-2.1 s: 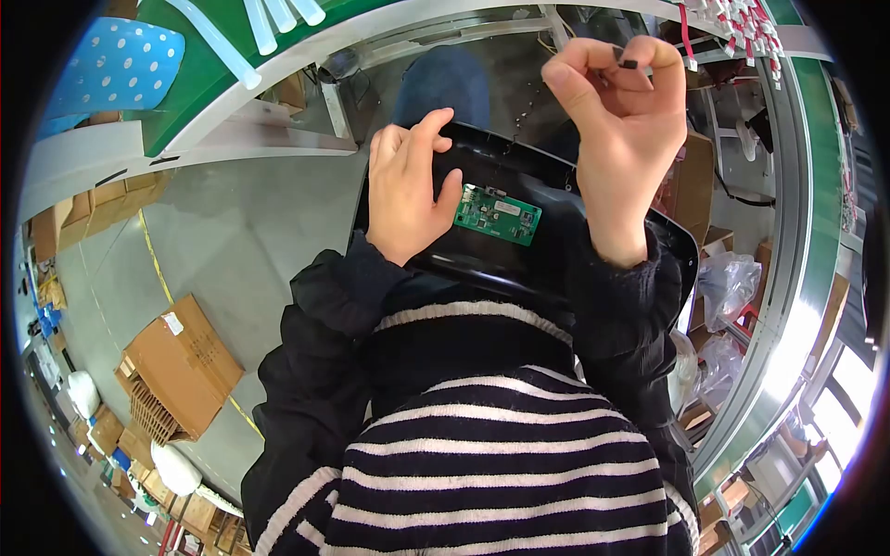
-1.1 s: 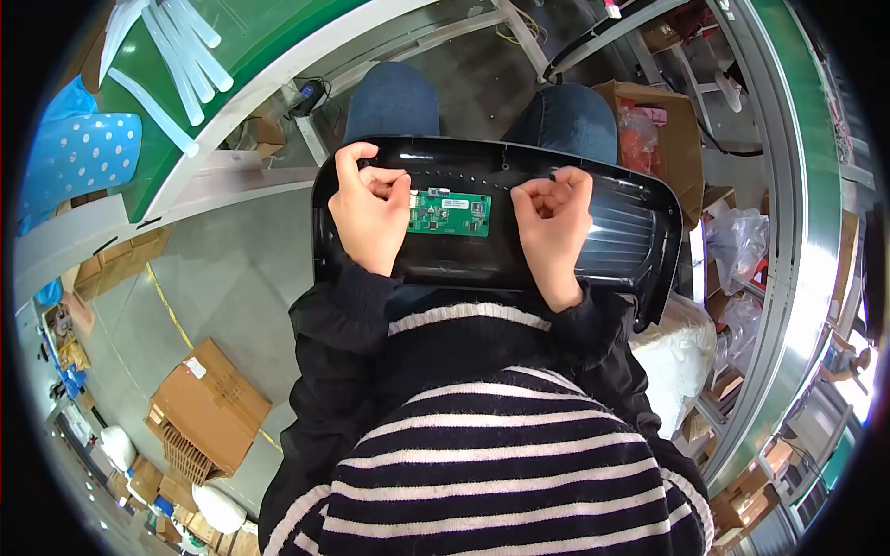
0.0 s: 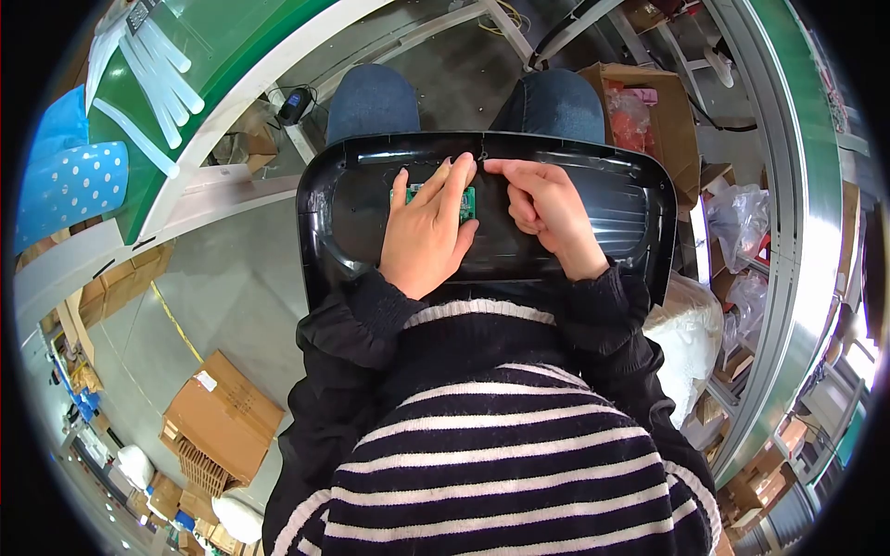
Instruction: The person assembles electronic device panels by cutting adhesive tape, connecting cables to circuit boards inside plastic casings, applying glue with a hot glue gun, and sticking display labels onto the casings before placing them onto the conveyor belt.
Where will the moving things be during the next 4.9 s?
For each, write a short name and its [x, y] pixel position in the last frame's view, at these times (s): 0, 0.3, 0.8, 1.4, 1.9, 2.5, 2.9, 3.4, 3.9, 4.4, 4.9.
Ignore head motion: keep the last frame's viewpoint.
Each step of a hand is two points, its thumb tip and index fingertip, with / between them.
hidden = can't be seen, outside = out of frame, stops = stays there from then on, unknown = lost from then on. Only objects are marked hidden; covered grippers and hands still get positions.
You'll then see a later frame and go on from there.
black plastic casing with circuit board: [489, 215] [492, 215] [494, 215] [502, 214] [497, 209] [497, 209] [497, 209] [474, 213] [471, 219] [472, 213] [487, 211]
left hand: [468, 222]/[468, 155] [466, 230]/[483, 165] [472, 236]/[500, 181] [479, 229]/[502, 161] [472, 235]/[491, 177] [377, 269]/[409, 198] [409, 248]/[413, 183] [412, 216]/[386, 168] unknown
right hand: [509, 166]/[485, 170] [518, 162]/[497, 162] [512, 163]/[493, 163] [541, 175]/[535, 160] [545, 177]/[539, 157] [436, 225]/[421, 194] [467, 188]/[467, 186] [407, 164]/[408, 158] [398, 159]/[403, 152] [402, 149]/[412, 126] [400, 149]/[402, 130]

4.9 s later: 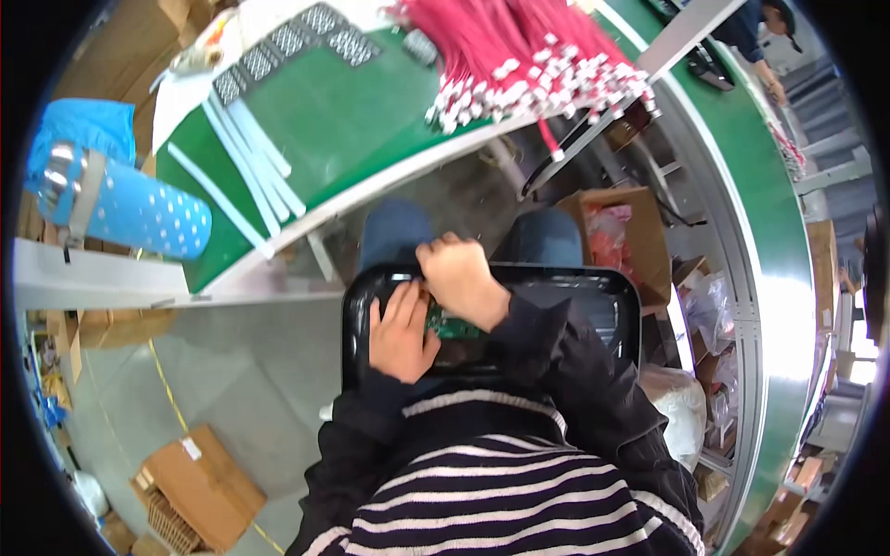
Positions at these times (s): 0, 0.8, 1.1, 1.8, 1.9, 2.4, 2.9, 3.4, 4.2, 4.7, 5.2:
black plastic casing with circuit board: [489, 322] [491, 318] [491, 318] [491, 318] [491, 318] [480, 322] [481, 320] [522, 313] [590, 362] [588, 363] [631, 46]
red cable with white connectors: hidden hidden hidden [330, 338] [345, 361] [314, 325] [320, 311] [332, 272] stops
left hand: [432, 333]/[426, 291] [367, 298]/[372, 277] [391, 175]/[384, 133] [459, 342]/[481, 320] [454, 358]/[470, 337] [408, 312]/[407, 307] [415, 309]/[411, 304] [425, 310]/[443, 295] [452, 344]/[467, 330] [383, 408]/[391, 328] [274, 355]/[291, 262]
right hand: [427, 272]/[430, 258] [548, 1]/[558, 7] outside [482, 340]/[497, 328] [467, 351]/[481, 345] [475, 327]/[479, 308] [469, 320]/[475, 293] [469, 324]/[477, 301] [670, 386]/[667, 366] [717, 375]/[717, 338] [734, 271]/[722, 257]

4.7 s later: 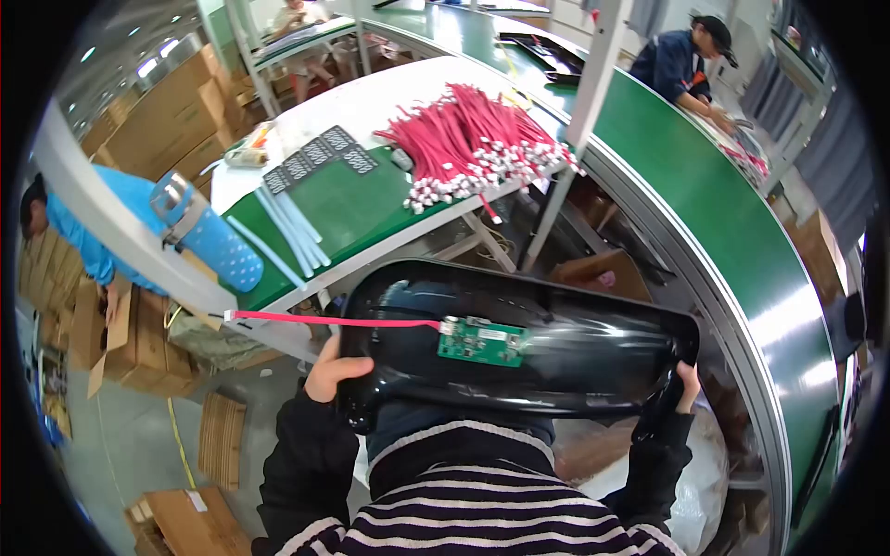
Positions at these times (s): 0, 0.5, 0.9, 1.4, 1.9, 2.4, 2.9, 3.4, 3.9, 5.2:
black plastic casing with circuit board: [517, 341] [444, 139] [373, 81] [384, 74] [615, 133] [726, 179] [715, 113] [715, 113] hidden hidden
black plastic casing with circuit board: [542, 56] [542, 56] [542, 56] [542, 56] [542, 56] [542, 56] [542, 56] [542, 56] [502, 30] [379, 62]
left hand: [368, 364]/[380, 323] [303, 325]/[321, 277] [293, 203]/[298, 184] [281, 182]/[280, 177] [455, 138]/[460, 144] [692, 163]/[692, 176] [614, 220]/[612, 206] [466, 136]/[460, 122] [420, 109]/[415, 107] [323, 122]/[304, 118]
right hand: [685, 366]/[679, 337] [642, 257]/[628, 250] [646, 212]/[639, 212] [622, 123]/[618, 123] [732, 207]/[729, 202] [749, 325]/[750, 320] [558, 61]/[558, 55] [528, 53]/[534, 59] [530, 53]/[532, 61] [490, 36]/[492, 41]

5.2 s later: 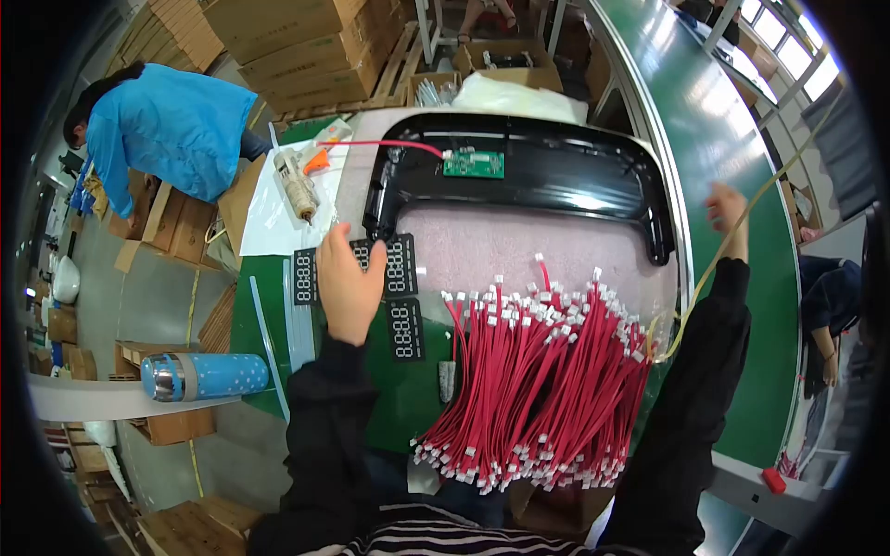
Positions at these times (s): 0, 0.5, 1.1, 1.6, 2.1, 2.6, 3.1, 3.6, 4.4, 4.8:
black plastic casing with circuit board: [521, 167] [451, 165] [363, 183] [384, 176] [410, 168] [438, 158] [445, 159] [450, 158] stops
hot glue gun: [302, 172] [302, 172] [307, 178] [337, 143] [392, 88] [499, 40] [485, 105] [496, 101] [509, 103] [501, 103]
left hand: [377, 248]/[351, 226] [387, 226]/[369, 199] [387, 230]/[368, 198] unknown
right hand: [719, 189]/[716, 196] [448, 173]/[444, 157] [332, 138]/[317, 141] unknown

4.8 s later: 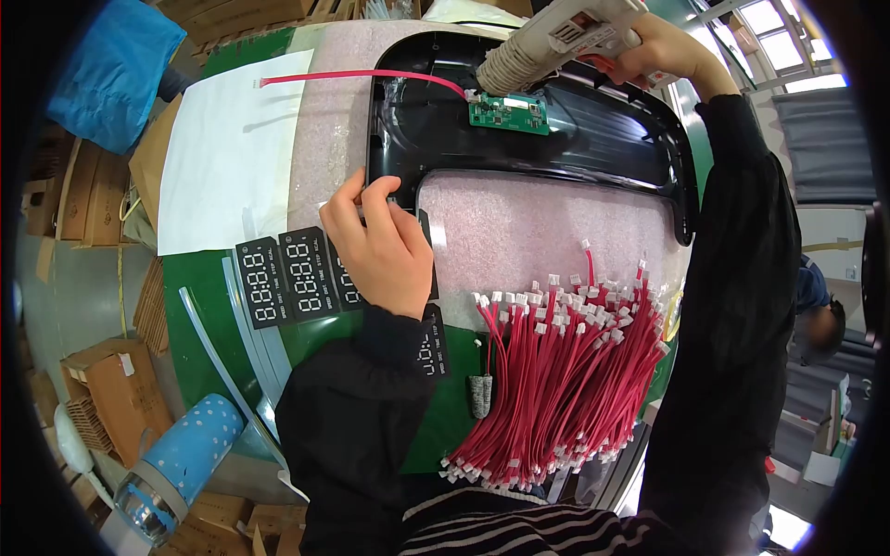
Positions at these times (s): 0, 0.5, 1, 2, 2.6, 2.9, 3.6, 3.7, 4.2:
black plastic casing with circuit board: [533, 118] [538, 120] [538, 118] [540, 118] [489, 102] [451, 99] [456, 105] stops
hot glue gun: [563, 39] [562, 36] [561, 30] [564, 28] [581, 1] [571, 20] [557, 29] [557, 27] [566, 32]
left hand: [390, 206]/[393, 182] [390, 206]/[395, 183] [389, 207]/[396, 184] [387, 208]/[393, 186] [315, 135]/[302, 141] [282, 148]/[273, 150] stops
right hand: [624, 72]/[613, 62] [622, 71]/[616, 62] [620, 62]/[608, 49] [622, 61]/[599, 45] [645, 34]/[631, 16] [622, 44]/[602, 27] [613, 60]/[603, 47] [613, 59]/[602, 45] [621, 64]/[596, 40]

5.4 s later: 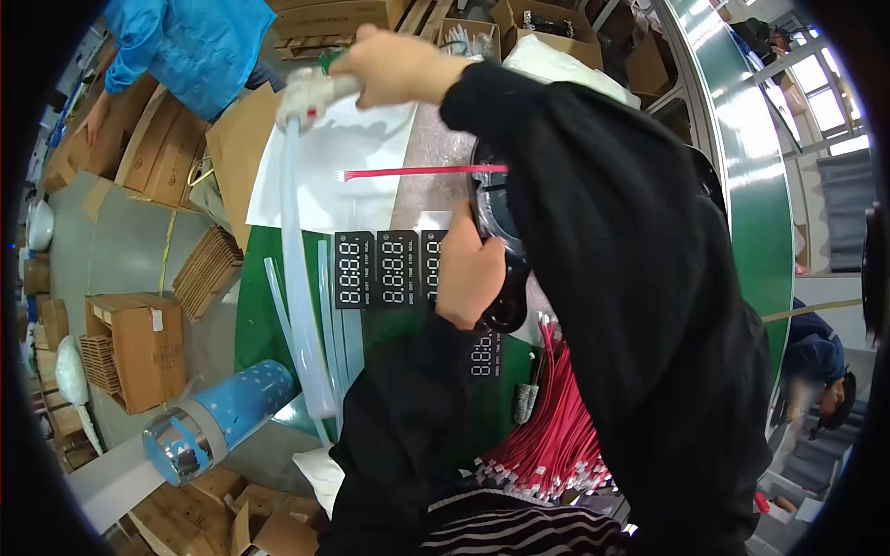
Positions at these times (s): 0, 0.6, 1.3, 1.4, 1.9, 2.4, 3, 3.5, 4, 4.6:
black plastic casing with circuit board: [496, 222] [672, 218] [768, 301] [770, 304] [769, 298] [769, 298] [769, 298] [769, 298] [769, 298] hidden
black plastic casing with circuit board: hidden hidden [704, 555] [704, 555] outside outside [480, 537] [457, 500] [461, 511] outside
hot glue gun: [313, 95] [314, 155] [351, 113] stops
left hand: [496, 229]/[489, 200] [578, 254]/[577, 239] [761, 265]/[750, 263] [754, 263]/[746, 264] [740, 316]/[734, 311] outside [394, 491]/[405, 484] [391, 454]/[395, 444] [395, 470]/[394, 456] outside
right hand: [359, 96]/[337, 76] [406, 179]/[394, 154] [614, 478]/[631, 468] [599, 496]/[616, 485] outside outside outside [620, 470]/[626, 470] [657, 484]/[655, 480] outside

